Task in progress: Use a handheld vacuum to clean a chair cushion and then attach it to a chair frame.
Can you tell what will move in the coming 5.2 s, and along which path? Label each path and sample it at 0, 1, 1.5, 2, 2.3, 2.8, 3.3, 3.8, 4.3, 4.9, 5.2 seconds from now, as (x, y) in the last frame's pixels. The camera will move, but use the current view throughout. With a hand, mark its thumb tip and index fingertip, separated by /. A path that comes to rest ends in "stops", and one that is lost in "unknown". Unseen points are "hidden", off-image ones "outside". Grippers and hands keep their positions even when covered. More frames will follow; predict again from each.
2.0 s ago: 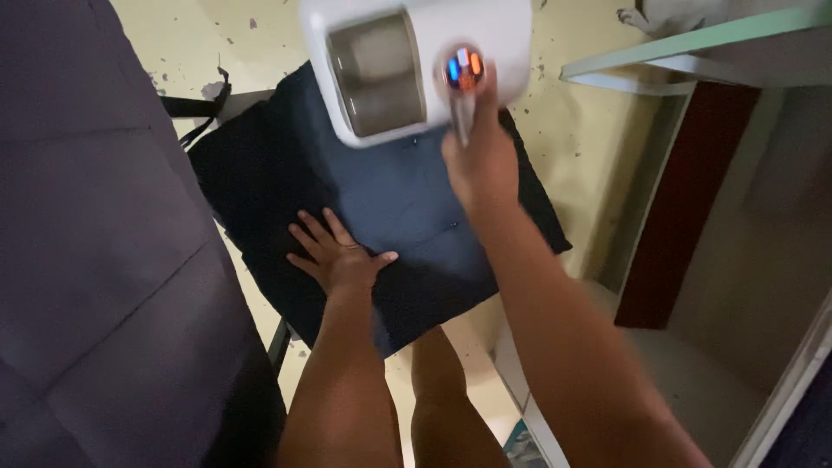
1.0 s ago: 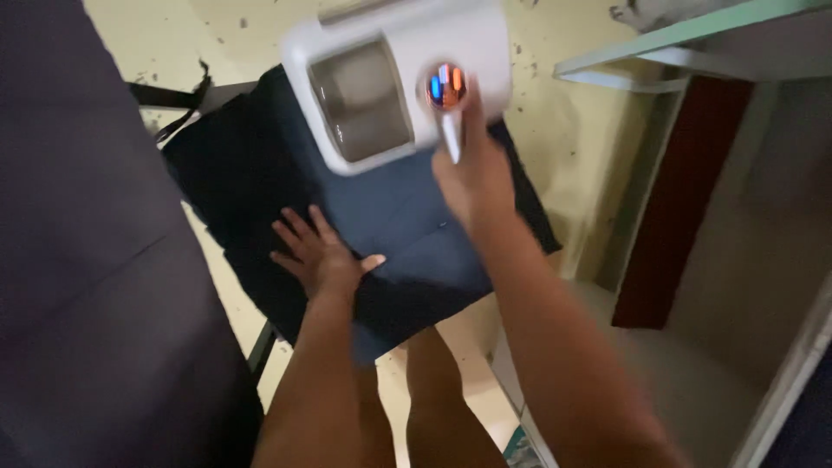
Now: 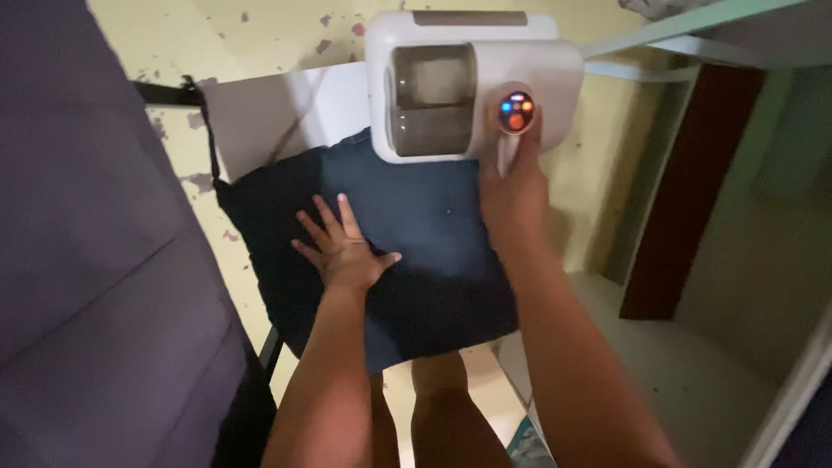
white handheld vacuum: (471, 88) (471, 144) (486, 242) (438, 158) (482, 202) (412, 165) (391, 170) (525, 133) (342, 201) (551, 190) (588, 164)
navy tufted seat cushion: (377, 247) (389, 246) (416, 217) (413, 241) (394, 214) (382, 239) (381, 253) (375, 229) (395, 296) (380, 252) (388, 225)
left hand: (398, 263)/(337, 195) (405, 260)/(333, 195) (385, 267)/(310, 220) (382, 250)/(294, 208) (379, 250)/(291, 203) (353, 255)/(273, 201) (355, 263)/(292, 207) (353, 255)/(276, 194) (300, 237)/(271, 203) (286, 236)/(256, 202) (304, 204)/(266, 162)
right hand: (483, 163)/(544, 112) (486, 216)/(519, 179) (510, 311)/(546, 267) (472, 233)/(517, 177) (544, 257)/(539, 204) (489, 161)/(466, 127) (468, 160)/(428, 130) (618, 113)/(569, 80) (413, 189)/(357, 154) (639, 212)/(607, 147) (637, 244)/(699, 160)

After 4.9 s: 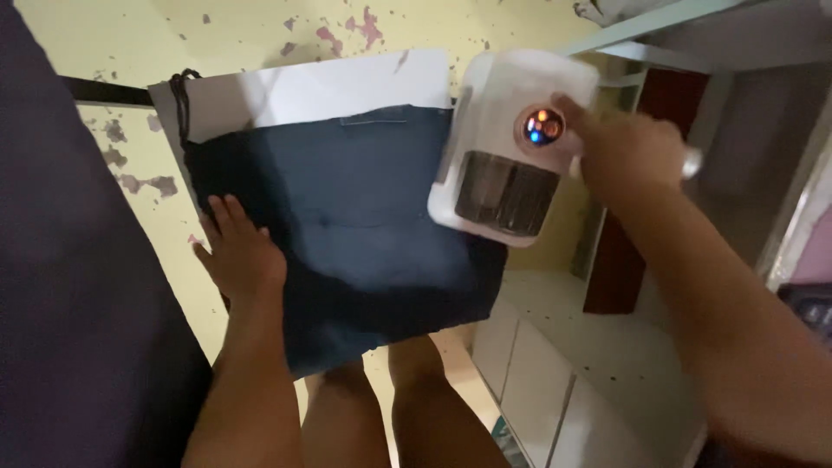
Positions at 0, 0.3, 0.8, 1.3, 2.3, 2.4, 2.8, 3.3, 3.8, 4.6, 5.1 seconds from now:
white handheld vacuum: (515, 146) (591, 120) (551, 120) (533, 232) (455, 202) (468, 226) (517, 299) outside hidden hidden hidden
navy tufted seat cushion: (358, 231) (363, 204) (363, 180) (341, 166) (311, 177) (311, 177) (343, 226) (339, 219) stops
left hand: (260, 225)/(225, 192) (275, 189)/(232, 149) (372, 124)/(371, 90) (339, 85)/(338, 85) (332, 134)/(307, 137) (327, 136)/(306, 140) (315, 205)/(299, 215) (391, 344)/(374, 312) (353, 293)/(337, 247) (378, 310)/(363, 265) (390, 325)/(379, 288)
right hand: (597, 155)/(561, 97) (598, 184)/(644, 97) (514, 189)/(569, 126) (540, 300)/(555, 243) (491, 278)/(511, 224) (505, 300)/(517, 249) (553, 357)/(556, 299) (637, 415)/(651, 331) (822, 441)/outside outside outside

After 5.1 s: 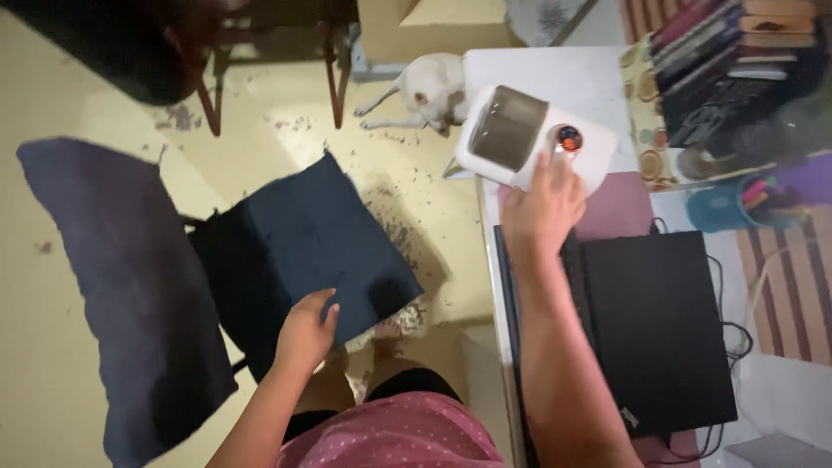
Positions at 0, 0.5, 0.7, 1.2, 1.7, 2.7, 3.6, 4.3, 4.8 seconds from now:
white handheld vacuum: (536, 143) (537, 60) stops
navy tufted seat cushion: (307, 260) (307, 260) (293, 259) (261, 286) (266, 401) (35, 121) (253, 428) (359, 282) (279, 199)
left hand: (336, 304)/(331, 289) (299, 348)/(300, 335) (292, 347)/(290, 332) (323, 377)/(281, 325) (247, 430)/(283, 426) outside (158, 442)/(198, 433) (250, 303)/(260, 288) (326, 303)/(318, 286)
right hand: (518, 200)/(549, 154) (405, 295)/(420, 280) (390, 293)/(428, 282) (316, 334)/(315, 299) (313, 411)/(283, 373) outside (280, 452)/outside (362, 239)/(357, 228) (403, 201)/(398, 192)

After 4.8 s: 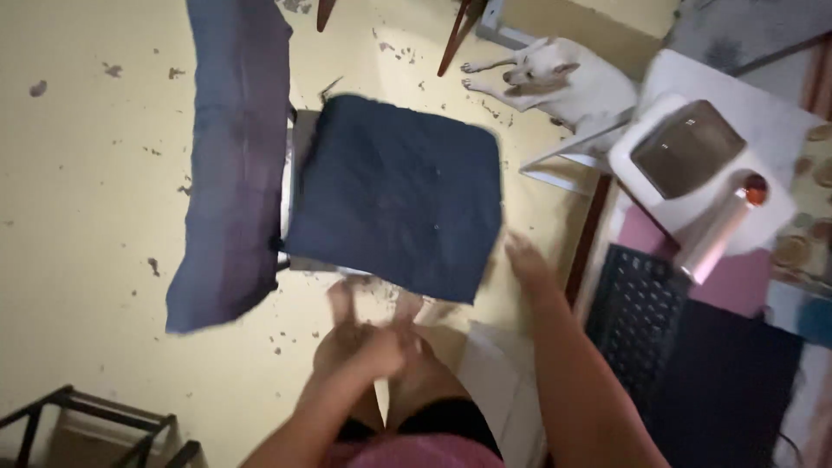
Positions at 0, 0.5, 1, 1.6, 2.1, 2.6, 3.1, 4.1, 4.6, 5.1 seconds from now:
white handheld vacuum: (702, 175) (702, 175) (702, 175) (702, 175) (702, 175) (723, 147) (727, 153) (539, 198) (527, 181) (524, 145)
navy tufted seat cushion: (397, 198) (463, 175) (474, 164) (452, 165) (500, 179) (500, 179) (500, 179) (520, 185) (507, 202) (497, 202)
left hand: (410, 328)/(401, 303) (402, 212)/(383, 199) (399, 195)/(387, 191) (417, 204)/(398, 173) (547, 215)/(535, 178) (564, 182)/(554, 144) (516, 188)/(501, 154) (467, 234)/(443, 198) (460, 239)/(457, 200) (471, 238)/(450, 200)
right hand: (510, 243)/(504, 230) (485, 240)/(496, 221) (532, 223)/(535, 219) (546, 229)/(540, 217) (728, 200)/(753, 180) (729, 179)/(780, 148) (728, 202)/(770, 175) (572, 245)/(583, 205) (547, 227)/(581, 193) (547, 195)/(581, 152)

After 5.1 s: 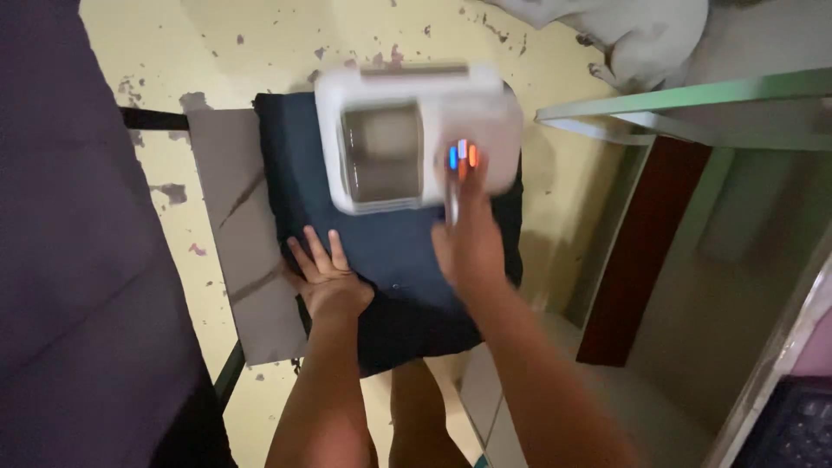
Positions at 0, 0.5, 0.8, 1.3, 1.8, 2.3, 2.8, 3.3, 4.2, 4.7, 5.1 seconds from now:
white handheld vacuum: (419, 138) (451, 149) (448, 147) (487, 96) (428, 217) (434, 171) (452, 229) (478, 194) (462, 216) (477, 196) (485, 289)
navy tufted seat cushion: (393, 227) (397, 225) (390, 225) (388, 214) (408, 202) (436, 206) (433, 193) (461, 188) (484, 168) (489, 165) (492, 192)
left hand: (363, 281)/(327, 231) (361, 280)/(332, 224) (362, 275)/(330, 218) (367, 273)/(324, 214) (361, 268)/(317, 220) (365, 263)/(328, 233) (362, 267)/(324, 236) (384, 283)/(315, 269) (403, 307)/(374, 282) (415, 325)/(369, 276) (419, 350)/(373, 278)
right hand: (445, 226)/(490, 155) (457, 233)/(509, 176) (468, 228)/(520, 159) (501, 164)/(563, 114) (455, 300)/(496, 229) (462, 265)/(501, 203) (475, 309)/(512, 259) (485, 285)/(541, 227) (484, 306)/(531, 248) (493, 284)/(544, 234) (496, 365)/(540, 321)

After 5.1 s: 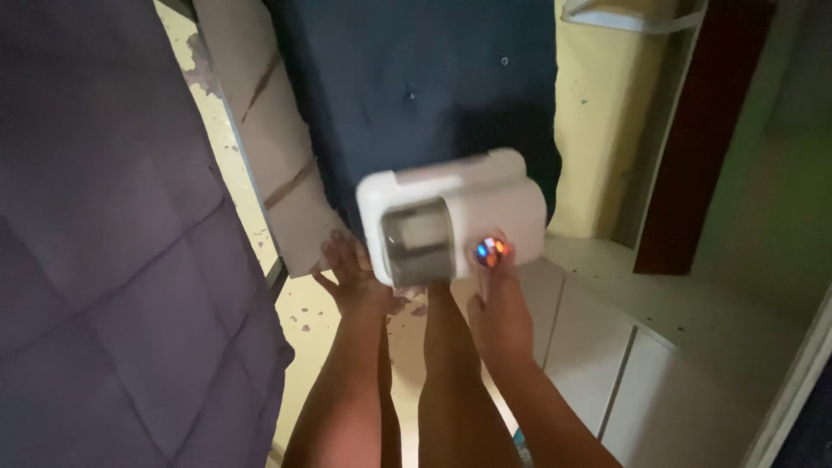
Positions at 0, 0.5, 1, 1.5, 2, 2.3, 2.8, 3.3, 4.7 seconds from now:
white handheld vacuum: (451, 218) (414, 74) (431, 198) (460, 179) (621, 3) outside outside outside outside
navy tufted seat cushion: (419, 97) (416, 150) (362, 125) (337, 169) stops
left hand: (406, 301)/(353, 235) (386, 264)/(349, 235) (347, 283)/(314, 253) (315, 259)/(281, 232) (340, 223)/(316, 178) (352, 196)/(333, 146) (325, 199)/(313, 153) (261, 171)/(254, 120) outside
right hand: (477, 297)/(514, 245) (445, 166)/(485, 97) (491, 254)/(477, 188) (552, 270)/(557, 179) outside outside outside outside outside

